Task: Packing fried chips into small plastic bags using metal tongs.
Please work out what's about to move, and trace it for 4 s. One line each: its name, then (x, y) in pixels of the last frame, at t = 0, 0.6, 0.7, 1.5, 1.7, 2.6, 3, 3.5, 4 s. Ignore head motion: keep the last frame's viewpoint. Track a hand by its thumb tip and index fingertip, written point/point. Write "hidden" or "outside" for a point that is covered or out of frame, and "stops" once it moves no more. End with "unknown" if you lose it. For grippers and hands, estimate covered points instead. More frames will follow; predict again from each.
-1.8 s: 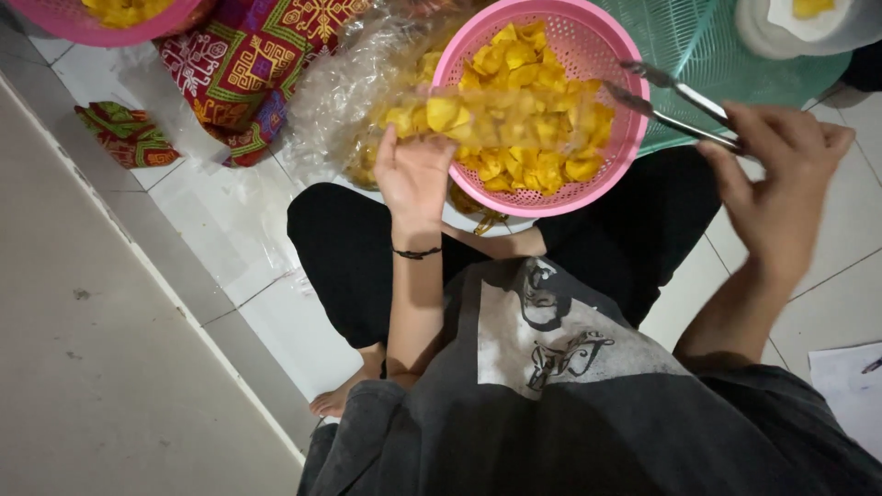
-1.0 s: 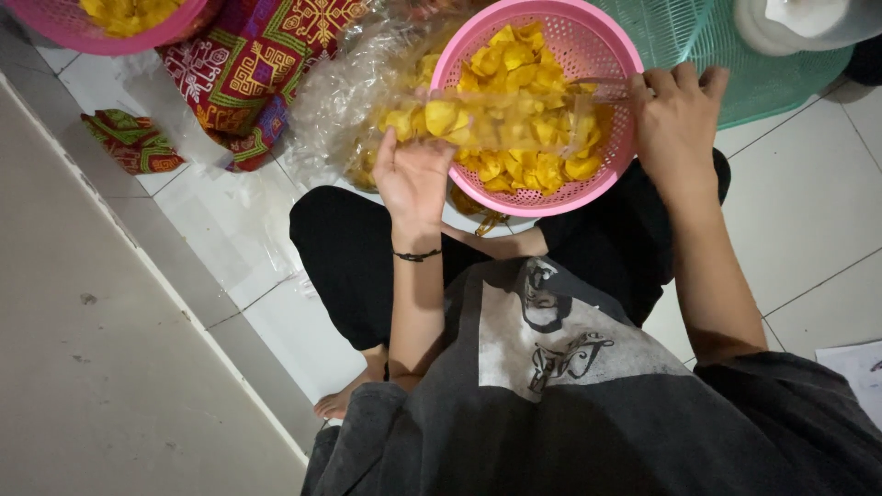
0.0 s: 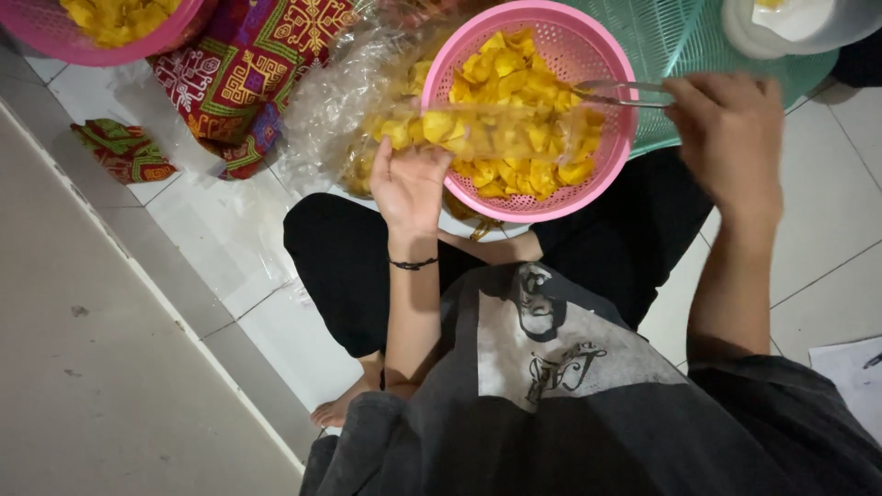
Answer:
metal tongs: (637, 94) (632, 135) (622, 127) (585, 133) (573, 128) (706, 108) (580, 148) (585, 137) (611, 142)
small clear plastic bag of chips: (475, 131) (481, 131) (478, 129) (502, 125) (500, 122) (475, 116) stops
left hand: (388, 140)/(405, 137) (384, 138)/(405, 106) (377, 139)/(400, 103) (412, 134)/(439, 109) (422, 136)/(441, 122) (384, 142)/(398, 122) (385, 139)/(399, 115) (386, 134)/(400, 110) (387, 141)/(405, 122)
right hand: (674, 108)/(668, 78) (681, 139)/(682, 120) (676, 130)/(675, 114) (644, 140)/(628, 120) (617, 140)/(614, 119) (729, 128)/(750, 97) (602, 168)/(606, 144) (600, 153)/(602, 140) (636, 158)/(642, 128)

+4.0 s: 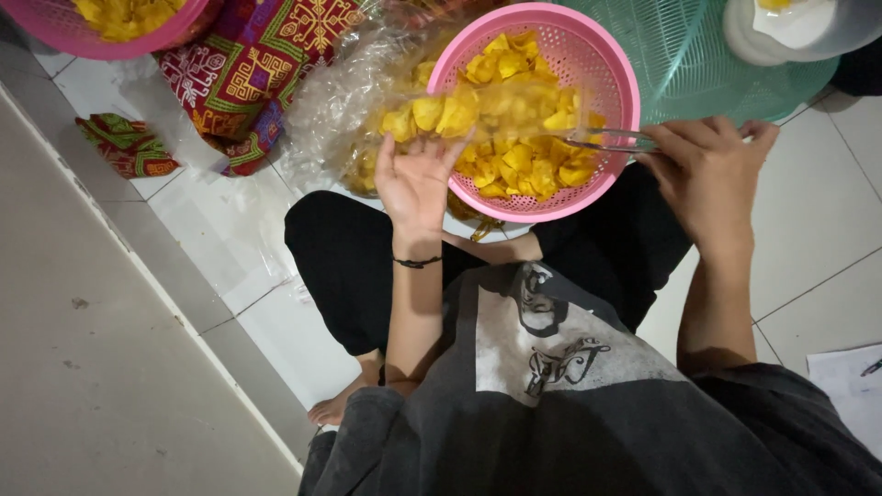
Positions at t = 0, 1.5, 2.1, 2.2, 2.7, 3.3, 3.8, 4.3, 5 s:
metal tongs: (616, 141) (615, 155) (590, 131) (610, 132) (647, 128) (571, 151) (589, 143) (714, 140) (672, 153)
small clear plastic bag of chips: (480, 112) (510, 139) (511, 125) (503, 121) (482, 108) (484, 108) (484, 111) (490, 121) (485, 122)
left hand: (390, 136)/(409, 117) (425, 131)/(441, 118) (430, 129)/(452, 115) (423, 129)/(440, 112) (395, 126)/(416, 113) (397, 125)/(414, 107) (396, 130)/(412, 113) (405, 134)/(424, 115) (402, 133)/(410, 122)
right hand: (641, 157)/(647, 127) (660, 148)/(659, 128) (632, 134)/(637, 103) (651, 140)/(662, 101) (683, 147)/(680, 107) (600, 157)/(589, 136) (621, 147)/(616, 125) (748, 153)/(767, 130) (721, 156)/(734, 144)

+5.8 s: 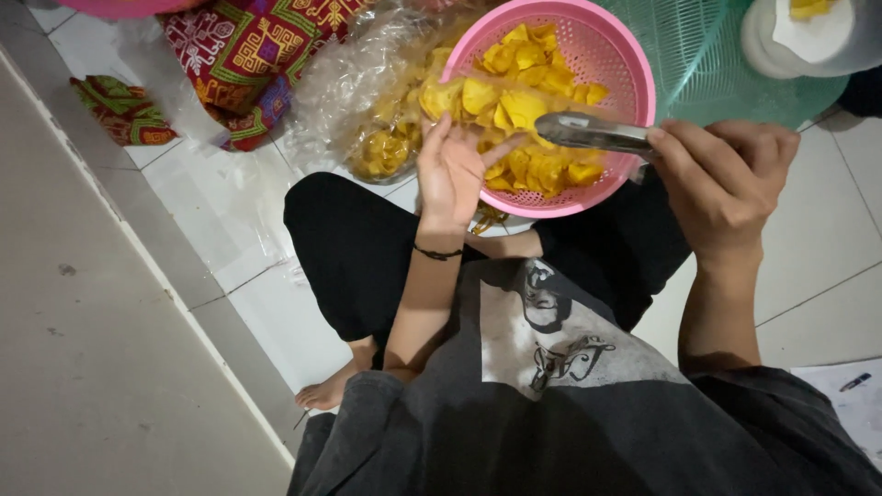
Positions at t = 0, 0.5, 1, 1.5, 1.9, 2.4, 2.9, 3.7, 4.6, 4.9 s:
metal tongs: (604, 134) (714, 125) (578, 153) (562, 138) (601, 143) (607, 138) (596, 135) (671, 169) (608, 145) (711, 133)
small clear plastic bag of chips: (524, 114) (503, 109) (493, 107) (494, 111) (493, 110) (498, 105) (494, 107) (507, 123) (528, 133) (516, 121)
left hand: (448, 120)/(463, 104) (432, 117)/(436, 103) (412, 114)/(416, 112) (414, 117)/(417, 115) (413, 120)/(418, 117) (417, 111)/(422, 106) (415, 117)/(419, 118) (431, 125)/(443, 110) (455, 132)/(459, 116) (437, 129)/(448, 113)
right hand: (644, 133)/(657, 127) (737, 149)/(779, 120) (592, 175)/(595, 150) (573, 150)/(581, 151) (614, 165)/(621, 149) (616, 165)/(624, 143) (607, 156)/(610, 142) (711, 179)/(737, 157) (641, 156)/(652, 131) (741, 166)/(776, 127)

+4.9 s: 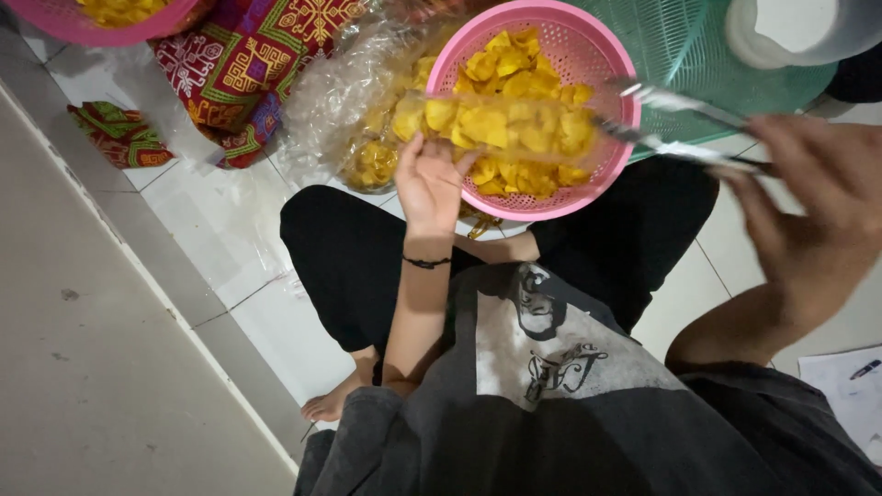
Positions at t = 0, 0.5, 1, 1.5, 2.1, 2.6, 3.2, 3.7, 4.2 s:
metal tongs: (689, 128) (572, 157) (571, 152) (703, 133) (668, 186) (616, 166) (648, 142) (619, 126) (558, 167)
small clear plastic bag of chips: (499, 125) (481, 118) (485, 123) (481, 128) (491, 144) (508, 152) (489, 126) (500, 120) (498, 128)
left hand: (420, 138)/(431, 121) (398, 137)/(410, 123) (402, 138)/(413, 129) (403, 140)/(413, 128) (417, 136)/(433, 120) (433, 134)/(451, 114) (416, 130)/(429, 115) (421, 128)/(426, 119) (420, 136)/(429, 120)
right hand: (721, 160)/(753, 120) (579, 175)/(581, 155) (578, 156)/(581, 162) (720, 151)/(745, 134) (706, 194)/(720, 160) (650, 164)/(660, 141) (680, 165)/(702, 123) (612, 162)/(643, 124) (536, 190)/(576, 150)

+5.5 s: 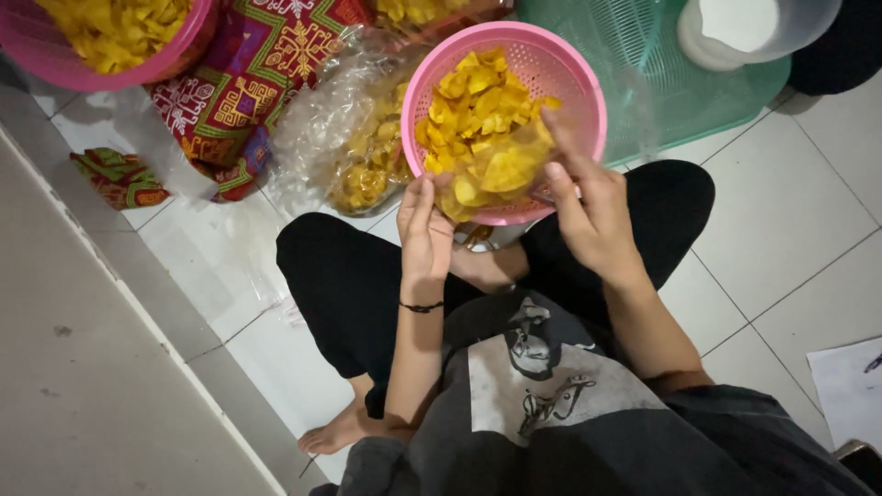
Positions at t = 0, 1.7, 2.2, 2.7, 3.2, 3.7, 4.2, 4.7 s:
small clear plastic bag: hidden hidden hidden hidden hidden hidden (263, 272) (311, 254)
left hand: (423, 185)/(428, 175) (303, 316)/(271, 325) (314, 316)/(282, 325) (286, 314)/(285, 321) (290, 290)/(255, 284) (285, 290)/(282, 293) (267, 290)/(269, 301) (298, 255)/(276, 224)

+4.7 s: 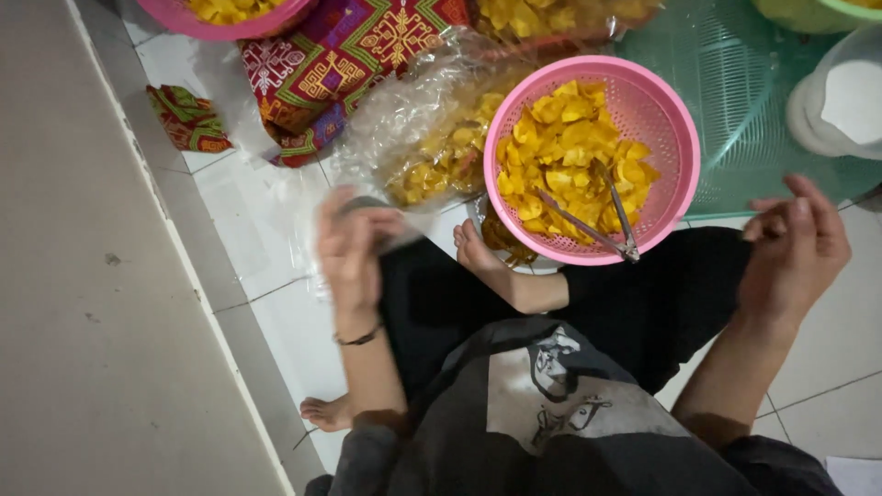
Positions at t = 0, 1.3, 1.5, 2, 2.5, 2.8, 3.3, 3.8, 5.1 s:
small clear plastic bag: (379, 223) (575, 215) (578, 200) (557, 200) (557, 204) (561, 212) (553, 217) (555, 212) (552, 187)
left hand: (367, 221)/(352, 187) (531, 232)/(521, 227) (505, 227)/(502, 214) (453, 195)/(446, 182) (448, 185)/(443, 176) (450, 186)/(447, 175) (452, 194)/(448, 184) (450, 193)/(447, 183) (504, 165)/(495, 105)
right hand: (794, 202)/(791, 181) (656, 213)/(673, 162) (674, 206)/(695, 154) (664, 210)/(669, 192) (670, 205)/(671, 190) (674, 200)/(677, 182) (653, 210)/(673, 200) (652, 208)/(651, 189) (593, 266)/(576, 235)

